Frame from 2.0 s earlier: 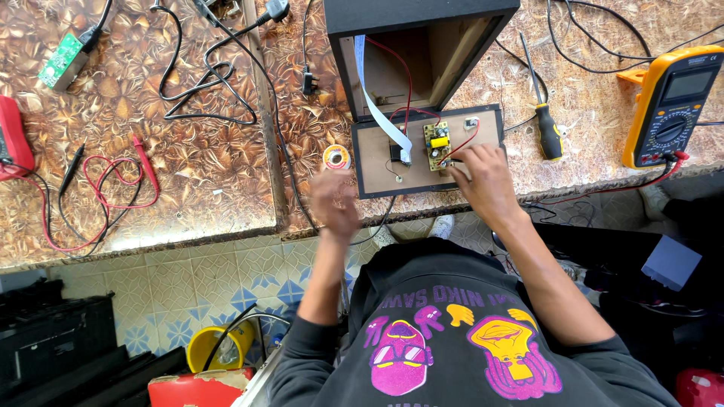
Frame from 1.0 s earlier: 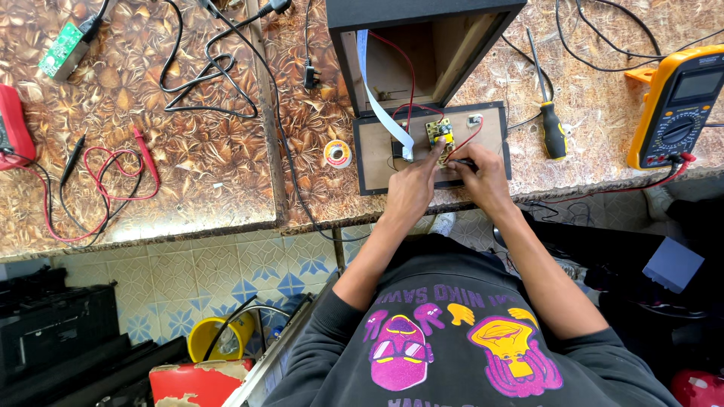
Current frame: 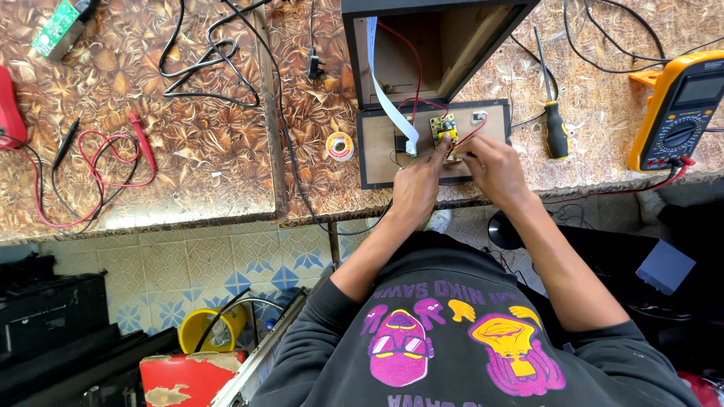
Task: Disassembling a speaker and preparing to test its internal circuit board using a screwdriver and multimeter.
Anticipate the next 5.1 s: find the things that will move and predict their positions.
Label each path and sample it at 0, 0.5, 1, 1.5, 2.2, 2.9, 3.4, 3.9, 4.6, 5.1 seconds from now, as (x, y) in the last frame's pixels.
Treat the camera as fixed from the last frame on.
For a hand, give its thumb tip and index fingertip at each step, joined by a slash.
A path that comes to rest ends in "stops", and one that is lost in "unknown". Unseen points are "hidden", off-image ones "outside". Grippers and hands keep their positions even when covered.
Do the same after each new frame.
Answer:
power wires with white connector: (466, 137) hidden hidden hidden hidden (471, 139) (476, 143) (481, 148) stops
right hand: (459, 153)/(456, 152) (463, 153)/(448, 149) (446, 159)/(453, 160) (451, 154)/(449, 162) (449, 157)/(452, 162) (477, 138)/(472, 125) (473, 121)/(450, 107) (445, 120)/(443, 114) (448, 114)/(448, 114) (449, 111)/(444, 115)

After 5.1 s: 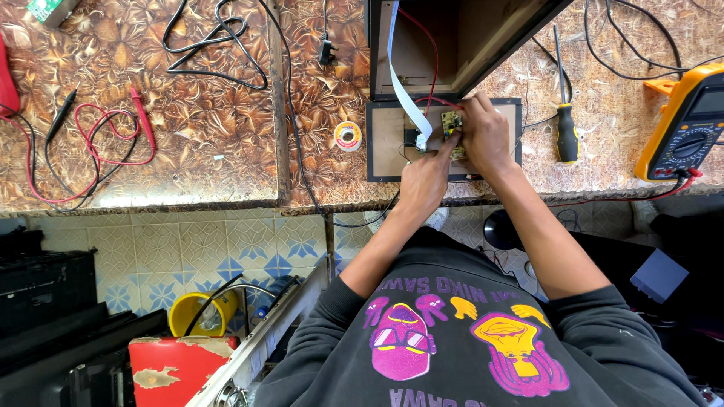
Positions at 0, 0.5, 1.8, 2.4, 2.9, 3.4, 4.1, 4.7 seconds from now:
red multimeter: (7, 81) (7, 81) (7, 81) (7, 81) outside outside (15, 102) (332, 164)
yellow circuit board: (454, 131) (457, 133) (453, 131) (444, 135) (438, 145) stops
thin red wire with connector: (442, 101) (461, 97) (435, 95) stops
left hand: (445, 159)/(456, 134) (446, 158)/(457, 130) (462, 149)/(461, 123) (445, 158)/(452, 133) (226, 164)/(238, 164) (13, 101)/outside (31, 118)/outside (344, 206)/(312, 201)
right hand: (463, 106)/(457, 111) (493, 106)/(486, 101) (677, 330)/(699, 397) (496, 297)/(461, 287) (480, 208)/(464, 206) (348, 230)/(340, 223) (365, 216)/(357, 210) (346, 172)/(338, 164)

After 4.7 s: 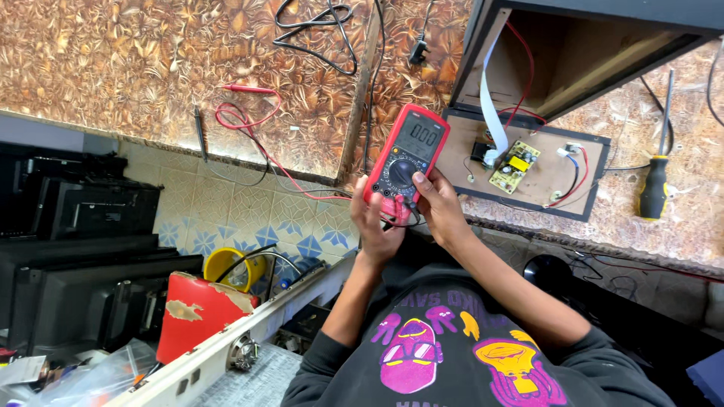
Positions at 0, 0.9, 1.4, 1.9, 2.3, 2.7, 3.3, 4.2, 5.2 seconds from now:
red multimeter: (407, 161) (427, 177) (386, 133) (399, 121) stops
red test lead with probe: (247, 122) (239, 199) (261, 172) (380, 224) (475, 244) (503, 247) (528, 247) (538, 269) (518, 263)
black test lead with probe: (203, 138) (266, 233) (294, 202) (387, 217) (494, 243) (525, 246) (522, 252) (529, 253) (519, 257)
left hand: (405, 204)/(378, 191) (148, 204)/(165, 197) (246, 188)/(256, 169) (406, 234)/(406, 180) (537, 277)/(521, 191) (546, 271)/(564, 245) (535, 257)/(545, 248) (536, 240)/(544, 240) (527, 243)/(534, 244)
right hand: (416, 173)/(409, 163) (457, 197)/(439, 163) (391, 146)/(399, 131) (408, 221)/(394, 196) (503, 257)/(494, 234) (559, 247)/(545, 231) (590, 251)/(564, 238) (621, 283)/(544, 244) (585, 258)/(528, 227)

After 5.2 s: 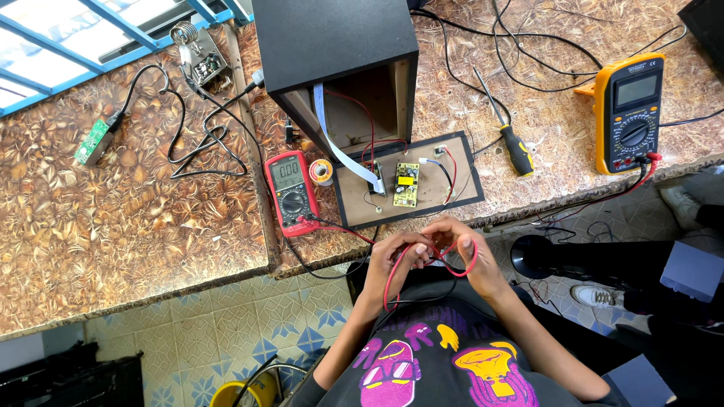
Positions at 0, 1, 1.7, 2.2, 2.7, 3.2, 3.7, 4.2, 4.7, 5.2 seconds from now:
red test lead with probe: (443, 263) (440, 248) (383, 235) (400, 247) (376, 248) (371, 275) (399, 239) (428, 226) (435, 246) (421, 271)
black test lead with probe: (437, 258) (434, 259) (388, 235) (398, 241) (434, 232) (433, 216) (421, 228) (440, 196) (399, 226) (410, 246)
left hand: (424, 244)/(430, 242) (413, 259)/(417, 237) (367, 244)/(388, 228) (416, 283)/(434, 252) (329, 255)/(315, 206) (352, 275)/(371, 263) (370, 250)/(374, 245) (402, 249)/(401, 236) (379, 228)/(384, 223) (415, 261)/(418, 249)
right hand: (468, 234)/(426, 230) (465, 248)/(430, 240) (494, 225)/(451, 257) (405, 304)/(404, 294) (516, 238)/(484, 252) (512, 223)/(493, 226) (440, 248)/(414, 243) (483, 214)/(455, 206) (518, 290)/(486, 276) (423, 255)/(416, 247)

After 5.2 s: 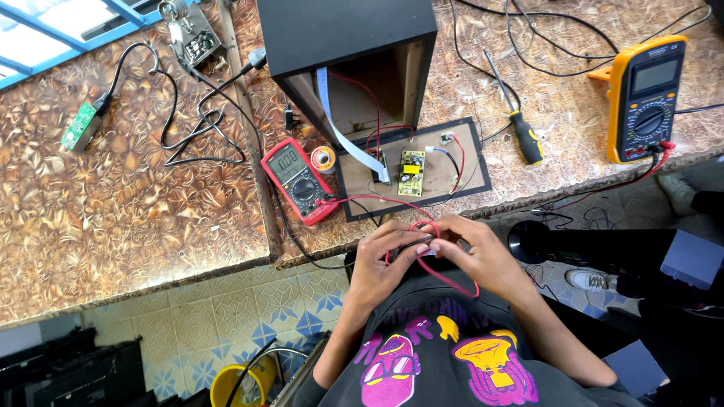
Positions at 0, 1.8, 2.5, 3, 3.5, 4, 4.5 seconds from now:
red test lead with probe: (432, 258) (498, 276) (449, 279) (437, 271) (414, 277) (442, 264) (419, 267)
black test lead with probe: (421, 232) (378, 232) (377, 239) (374, 232) (385, 257) (424, 225) (424, 232)
left hand: (427, 248)/(430, 235) (392, 247)/(393, 246) (387, 250)/(377, 251) (400, 254)/(401, 255) (348, 251)/(369, 266) (366, 242)/(374, 261) (343, 240)/(349, 253)

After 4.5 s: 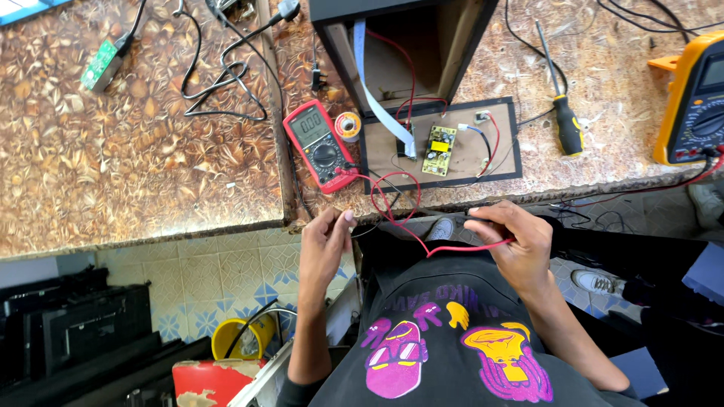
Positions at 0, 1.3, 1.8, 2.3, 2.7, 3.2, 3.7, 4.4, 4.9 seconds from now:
red test lead with probe: (432, 251) (463, 266) (457, 282) (520, 267) (472, 250) (478, 285) (458, 256) (450, 262) (482, 258)
black test lead with probe: (441, 216) (453, 247) (459, 248) (512, 236) (393, 252) (486, 213) (412, 270) (410, 277) (417, 262)
right hand: (467, 219)/(469, 213) (500, 244)/(498, 236) (494, 246)/(495, 243) (507, 237)/(509, 222) (492, 225)/(488, 223) (510, 265)/(498, 250) (461, 253)/(455, 212) (449, 232)/(435, 205) (459, 215)/(448, 202)

